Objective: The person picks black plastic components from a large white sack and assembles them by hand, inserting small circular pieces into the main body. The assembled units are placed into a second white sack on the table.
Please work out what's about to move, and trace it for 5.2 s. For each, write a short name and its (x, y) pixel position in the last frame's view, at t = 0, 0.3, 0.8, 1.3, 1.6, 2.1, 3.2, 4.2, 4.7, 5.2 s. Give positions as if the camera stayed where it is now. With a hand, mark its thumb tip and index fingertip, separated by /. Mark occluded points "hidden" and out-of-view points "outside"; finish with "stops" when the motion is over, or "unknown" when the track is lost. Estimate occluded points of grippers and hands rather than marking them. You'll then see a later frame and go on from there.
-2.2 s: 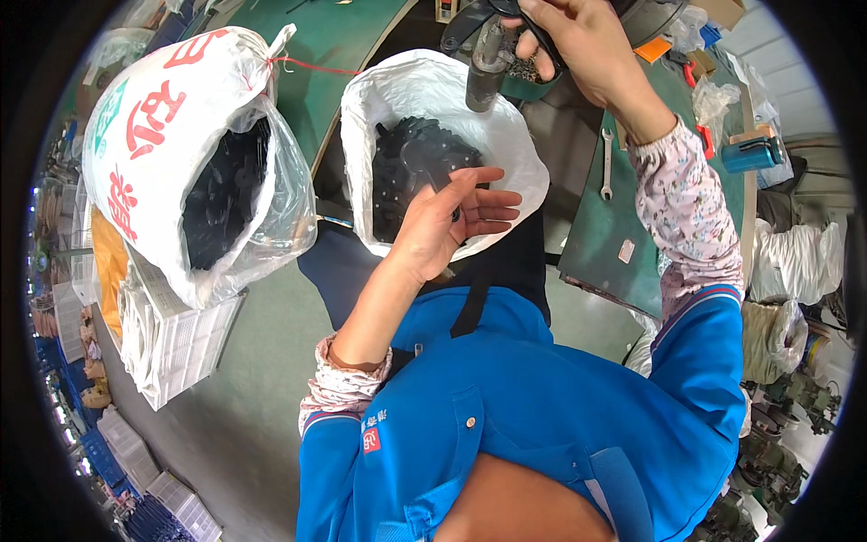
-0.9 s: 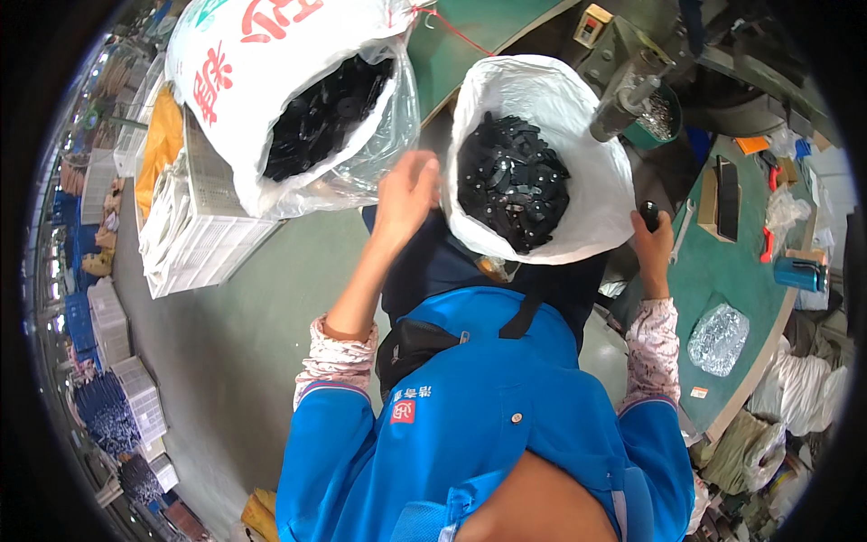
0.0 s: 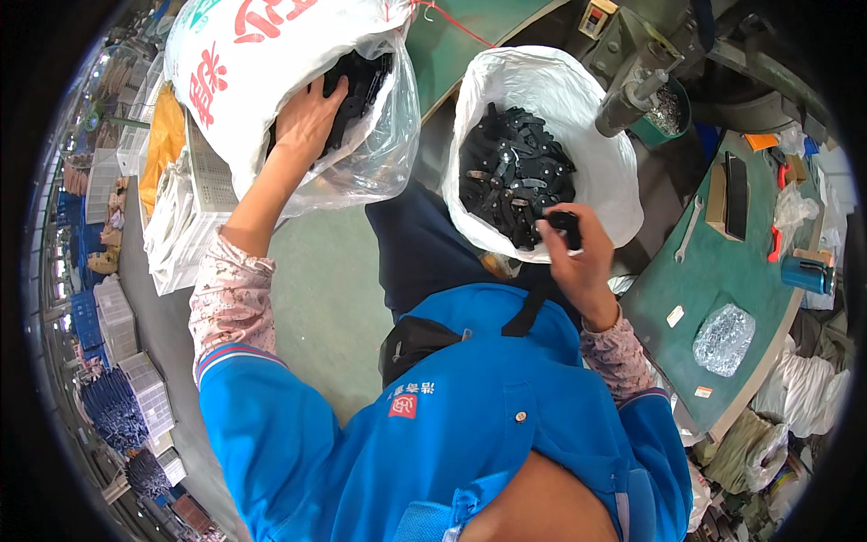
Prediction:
black plastic arm with round end: (566, 228) (408, 182) (383, 136) (382, 137) (383, 137) (383, 129) (556, 136) (673, 84) (655, 81) hidden
bunch of black plastic arms: hidden hidden hidden hidden (354, 114) (366, 100) (473, 125) (556, 158) (555, 182) (547, 172)
black two-armed plastic assembly: hidden hidden hidden hidden hidden hidden hidden hidden (605, 173) (637, 199)
left hand: (318, 105)/(339, 77) (319, 99)/(334, 83) (328, 119)/(338, 106) (331, 124)/(344, 108) (336, 132)/(351, 116) (340, 115)/(356, 99) (461, 122)/(461, 111) (550, 160)/(545, 141) (557, 166)/(556, 158) (530, 153)/(551, 173)
right hand: (540, 226)/(553, 214) (393, 204)/(401, 187) (379, 119)/(374, 127) (377, 124)/(374, 133) (380, 126)/(377, 135) (384, 126)/(379, 134) (560, 145)/(543, 127) (675, 49)/(661, 43) (614, 166)/(590, 150) (637, 180)/(617, 154)

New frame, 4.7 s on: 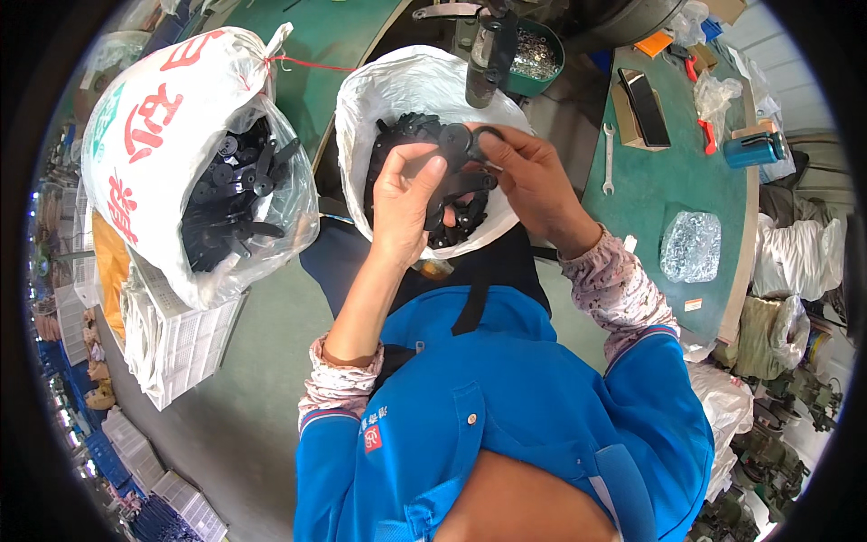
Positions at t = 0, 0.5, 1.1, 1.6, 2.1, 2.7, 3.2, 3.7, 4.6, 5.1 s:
bunch of black plastic arms: (444, 173) (434, 167) (439, 188) (424, 165) (435, 151) (459, 143) (473, 40) (472, 29) hidden hidden
black two-armed plastic assembly: (488, 144) (524, 156) (495, 103) (495, 24) (483, 36) hidden hidden hidden hidden hidden
black plastic arm with round end: hidden hidden hidden hidden (473, 168) (500, 162) (536, 54) (534, 42) hidden hidden
left hand: (439, 157)/(438, 150) (411, 156)/(438, 166) (426, 170)/(449, 154) (432, 168)/(419, 142) (454, 163)/(451, 134) (467, 161)/(457, 125) outside outside (269, 224)/(288, 150) (278, 205)/(285, 147)
right hand: (493, 134)/(467, 128) (515, 137)/(489, 121) (512, 104)/(495, 79) (518, 13)/(505, 8) (471, 177)/(466, 147) (497, 170)/(499, 148) (527, 33)/(519, 40) (523, 22)/(514, 40) (384, 236)/(385, 209) (316, 227)/(318, 240)

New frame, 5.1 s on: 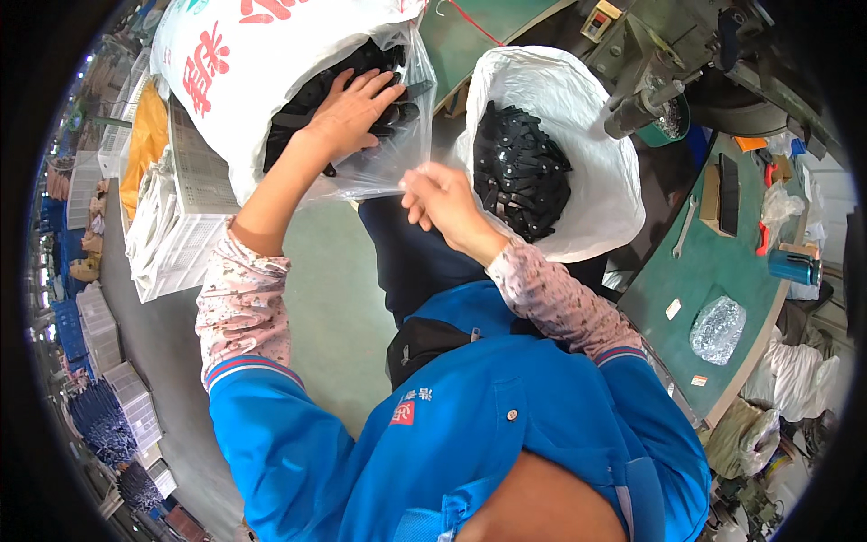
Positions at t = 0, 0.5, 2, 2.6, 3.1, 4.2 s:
bunch of black plastic arms: hidden hidden (360, 48) (501, 89) (543, 125) (522, 132)
black two-armed plastic assembly: hidden hidden hidden hidden (602, 165) (628, 155)
left hand: (365, 139)/(400, 84) (372, 134)/(389, 103) (375, 35)/(373, 11) (509, 57)/(494, 43) (552, 102)/(539, 86) (536, 121)/(515, 97)
right hand: (406, 176)/(402, 189) (402, 191)/(402, 210) (419, 191)/(427, 171) (509, 152)/(532, 108) (607, 170)/(585, 155) (629, 165)/(629, 135)

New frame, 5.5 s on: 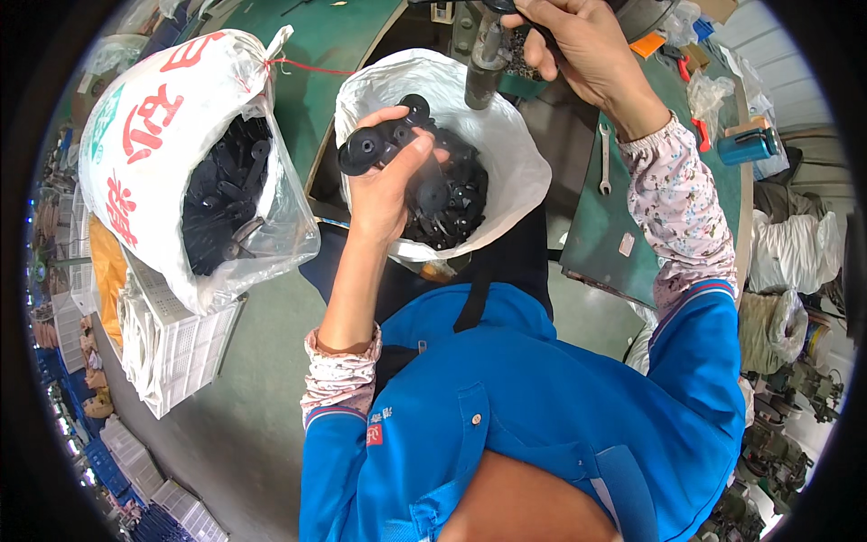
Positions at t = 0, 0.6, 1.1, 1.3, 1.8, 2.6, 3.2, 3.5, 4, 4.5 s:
bunch of black plastic arms: (393, 142) (347, 160) (320, 199) (315, 212) (312, 225) (405, 190) (419, 192) (412, 155) (421, 149) (422, 169)
black two-armed plastic assembly: (512, 14) (523, 40) (438, 97) hidden hidden hidden hidden hidden hidden hidden
black two-armed plastic assembly: hidden hidden hidden hidden hidden (447, 170) (515, 81) (499, 8) (480, 41) hidden
left hand: (426, 141)/(404, 110) (340, 137)/(346, 120) (296, 170)/(315, 153) (291, 185)/(310, 165) (283, 193)/(301, 173) (380, 145)/(404, 130) (409, 138)/(437, 120) (414, 119)/(418, 104) (437, 117)/(440, 108) (433, 124)/(432, 118)
right hand: outside/(507, 1) (529, 12)/(516, 25) (451, 115)/(447, 98) (440, 181)/(440, 176) (458, 190)/(456, 185) (458, 188)/(452, 166) (530, 85)/(519, 52) outside (495, 173)/(452, 163) (502, 217)/(459, 216)

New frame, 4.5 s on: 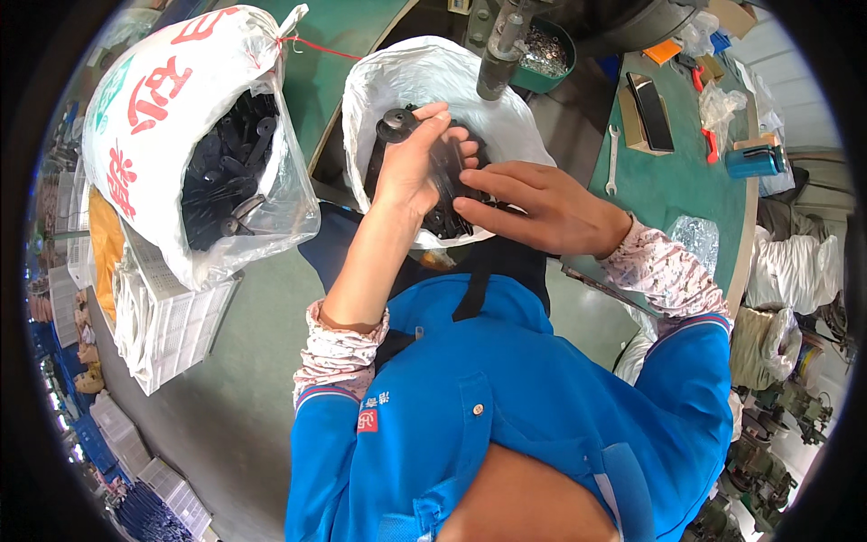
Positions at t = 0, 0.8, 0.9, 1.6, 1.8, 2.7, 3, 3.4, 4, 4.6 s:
bunch of black plastic arms: (431, 156) (407, 132) (404, 132) (410, 135) (425, 140) (415, 120) (426, 123) (453, 160) hidden hidden
black two-armed plastic assembly: hidden (514, 26) (507, 36) (495, 21) hidden hidden hidden hidden hidden hidden
black two-armed plastic assembly: hidden hidden hidden (530, 167) (529, 177) (507, 23) (498, 25) hidden hidden hidden
black two-armed plastic assembly: hidden hidden hidden hidden hidden hidden hidden (500, 116) (521, 13) (516, 24)
black plastic arm with round end: hidden hidden hidden hidden hidden hidden hidden hidden (482, 158) (584, 170)
left hand: (445, 111)/(444, 106) (386, 81)/(384, 90) (383, 82)/(382, 91) (391, 90)/(395, 94) (418, 94)/(426, 98) (438, 105)/(438, 87) (454, 109)/(452, 92) (482, 158)/(484, 135) (479, 149)/(501, 150) (408, 176)/(397, 157)
right hand: (509, 210)/(467, 204) (532, 50)/(522, 29) (528, 69)/(518, 46) (527, 159)/(513, 146) (511, 195)/(484, 160) outside/(511, 0) (470, 178)/(471, 124) (521, 135)/(504, 110) outside (565, 166)/(561, 160)

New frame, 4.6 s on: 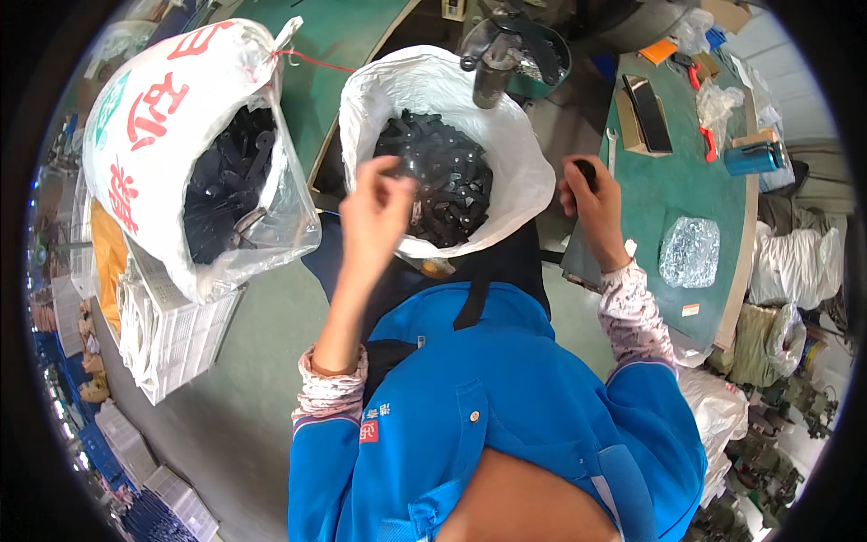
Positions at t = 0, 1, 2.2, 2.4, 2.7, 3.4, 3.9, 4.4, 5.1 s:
black plastic arm with round end: (584, 175) (574, 190) (538, 221) (525, 226) (521, 227) (513, 229) (480, 201) (482, 156) (529, 100)
bunch of black plastic arms: hidden hidden hidden hidden hidden hidden (311, 166) (436, 140) (456, 135)
left hand: (409, 186)/(397, 166) (242, 235)/(228, 178) (237, 240)/(243, 208) (242, 236)/(242, 219) (238, 229)/(237, 215) (226, 183)/(221, 169) (321, 154)/(342, 146) (447, 126)/(463, 142) (487, 146)/(483, 114)
right hand: (564, 171)/(560, 165) (568, 171)/(557, 176) (525, 207)/(510, 208) (510, 214)/(495, 215) unknown

